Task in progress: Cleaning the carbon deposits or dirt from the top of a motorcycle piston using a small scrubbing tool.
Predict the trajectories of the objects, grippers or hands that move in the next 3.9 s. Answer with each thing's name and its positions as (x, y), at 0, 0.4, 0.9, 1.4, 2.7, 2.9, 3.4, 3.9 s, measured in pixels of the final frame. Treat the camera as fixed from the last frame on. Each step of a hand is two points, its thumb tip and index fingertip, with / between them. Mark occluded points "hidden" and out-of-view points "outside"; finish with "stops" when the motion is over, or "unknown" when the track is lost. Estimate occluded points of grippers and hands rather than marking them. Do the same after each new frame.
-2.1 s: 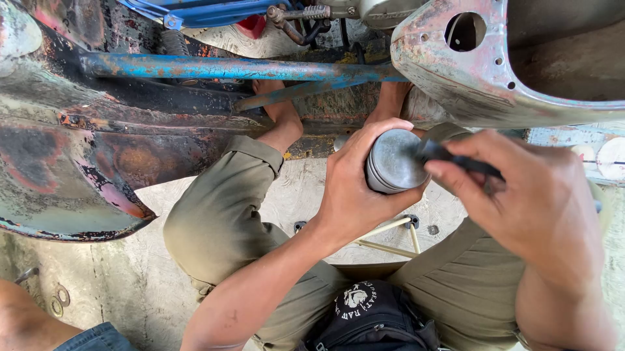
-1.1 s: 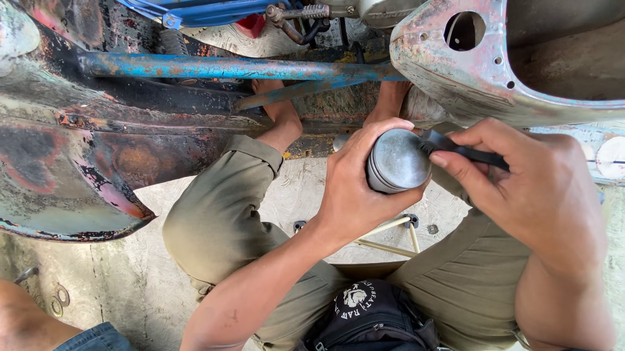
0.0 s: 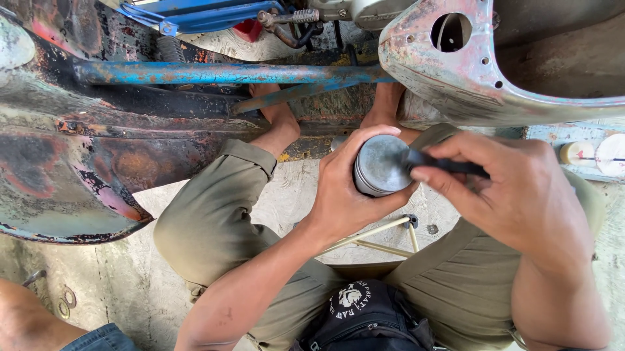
silver metal piston: (383, 166) (387, 166) (395, 166) (400, 164) (492, 54) (493, 49) stops
small black wire brush: (461, 167) (462, 177) (472, 171) (469, 174) (555, 109) (577, 88) (566, 79) (571, 85)
left hand: (413, 183)/(397, 132) (419, 184)/(398, 136) (424, 183)/(402, 136) (420, 185)/(404, 136) (497, 85)/(499, 15) (515, 81)/(500, 8) (513, 86)/(493, 15) (504, 81)/(486, 7)
right hand: (418, 174)/(432, 156) (420, 186)/(429, 167) (426, 178)/(439, 163) (423, 181)/(431, 165) (523, 96)/(526, 74) (540, 77)/(556, 44) (524, 64)/(530, 49) (530, 70)/(532, 55)

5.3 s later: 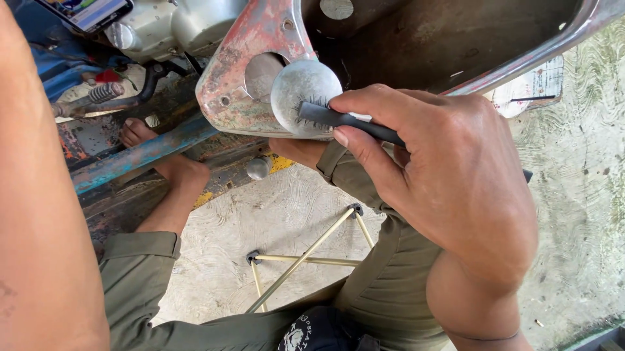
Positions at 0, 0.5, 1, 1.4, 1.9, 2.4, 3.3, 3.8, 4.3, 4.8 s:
silver metal piston: (305, 98) (305, 98) (305, 98) (305, 98) (258, 129) (194, 248) (225, 253) (228, 259) (236, 249) (240, 251)
small black wire brush: (389, 135) (386, 136) (392, 141) (385, 139) (339, 162) (289, 253) (291, 249) (297, 271) (301, 256) (301, 240)
right hand: (344, 127)/(340, 109) (344, 131)/(340, 111) (346, 134)/(344, 112) (337, 132)/(337, 112) (283, 165)/(289, 139) (243, 266)/(235, 241) (256, 271)/(253, 250) (259, 294)/(248, 271) (261, 273)/(254, 253) (263, 264)/(259, 240)

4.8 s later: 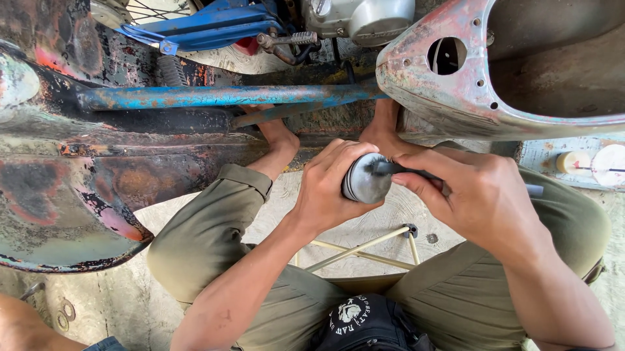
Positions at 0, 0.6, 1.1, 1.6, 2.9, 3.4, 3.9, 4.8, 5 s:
silver metal piston: (367, 178) (367, 182) (371, 185) (371, 186) (370, 187) (371, 191) (374, 197) (367, 191) (364, 188)
small black wire brush: (436, 176) (434, 179) (425, 199) (434, 186) (432, 193) (433, 183) (434, 196) (425, 196) (432, 177)
left hand: (386, 188)/(373, 151) (386, 187)/(374, 154) (386, 190)/(377, 158) (384, 190)/(377, 157) (387, 194)/(376, 159) (384, 193)/(378, 163) (388, 200)/(382, 168) (385, 199)/(373, 161) (383, 194)/(373, 159)
right hand: (392, 189)/(394, 169) (391, 191)/(391, 171) (384, 207)/(381, 185) (390, 194)/(391, 175) (386, 200)/(387, 179) (391, 193)/(391, 172) (391, 205)/(389, 183) (384, 205)/(380, 182) (392, 185)/(395, 165)

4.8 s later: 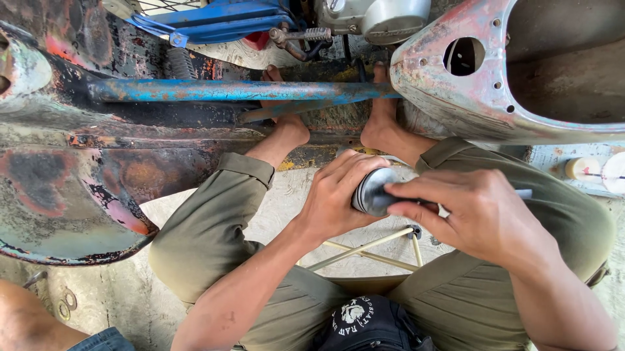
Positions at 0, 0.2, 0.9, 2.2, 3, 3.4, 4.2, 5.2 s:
silver metal piston: (377, 191) (374, 189) (369, 184) (351, 168) (356, 169) (361, 171) stops
small black wire brush: (437, 199) (445, 179) (434, 194) (438, 175) (429, 187) (425, 194) (435, 177) (438, 181)
left hand: (395, 200)/(384, 161) (393, 195)/(385, 159) (391, 194)/(376, 157) (375, 181)/(356, 143) (379, 186)/(361, 146) (385, 187)/(364, 145) (382, 187)/(368, 148) (386, 190)/(368, 150)
right hand: (395, 206)/(392, 183) (403, 186)/(407, 166) (396, 209)/(391, 187) (397, 192)/(396, 170) (387, 202)/(388, 180) (384, 208)/(384, 187) (391, 192)/(393, 171) (396, 193)/(400, 176)

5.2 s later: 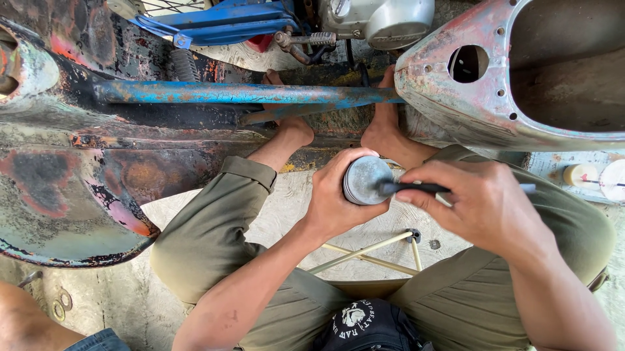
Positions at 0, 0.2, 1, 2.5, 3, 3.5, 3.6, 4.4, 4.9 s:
silver metal piston: (368, 180) (368, 180) (369, 180) (373, 183) (378, 190) (378, 208) stops
small black wire brush: (442, 188) (440, 190) (442, 185) (444, 191) (460, 221) (488, 225) (492, 225) (462, 250) (471, 228)
left hand: (390, 196)/(373, 156) (391, 197)/(373, 156) (390, 194)/(374, 155) (395, 198)/(378, 158) (409, 212)/(384, 160) (414, 226)/(388, 177) (415, 229)/(392, 181) (414, 236)/(388, 181) (409, 233)/(390, 183)
right hand: (401, 199)/(405, 183) (398, 202)/(401, 185) (399, 197)/(400, 179) (400, 198)/(401, 182) (410, 235)/(409, 210) (423, 238)/(426, 213) (429, 235)/(433, 207) (409, 258)/(407, 230) (417, 241)/(416, 214)

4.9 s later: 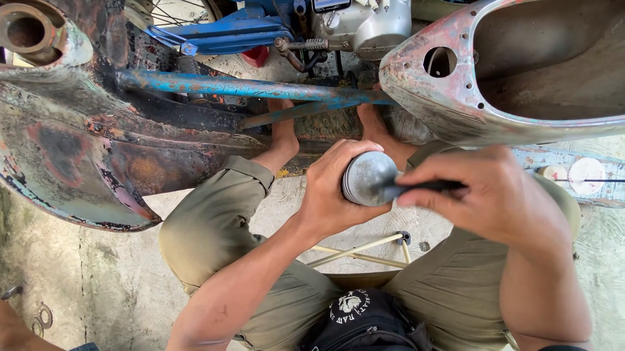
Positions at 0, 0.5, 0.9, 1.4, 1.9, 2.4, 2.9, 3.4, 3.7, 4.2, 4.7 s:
small black wire brush: (449, 185) (446, 161) (443, 166) (428, 183) (431, 183) (433, 173) (431, 187) (436, 172) (442, 167) (433, 182) (438, 164)
left hand: (396, 198)/(378, 152) (390, 193)/(376, 152) (387, 191)/(373, 151) (388, 188)/(375, 154) (385, 188)/(377, 156) (383, 186)/(378, 157) (389, 192)/(381, 159) (387, 191)/(382, 159) (385, 190)/(381, 159) (389, 193)/(383, 162) (389, 200)/(374, 156)
right hand: (403, 201)/(402, 179) (399, 179)/(402, 164) (397, 182)/(402, 168) (384, 192)/(387, 175) (387, 194)/(390, 180) (393, 180)/(400, 163) (388, 201)/(390, 181) (396, 187)/(405, 171) (399, 180)/(407, 164) (390, 194)/(393, 176) (397, 173)/(402, 164)

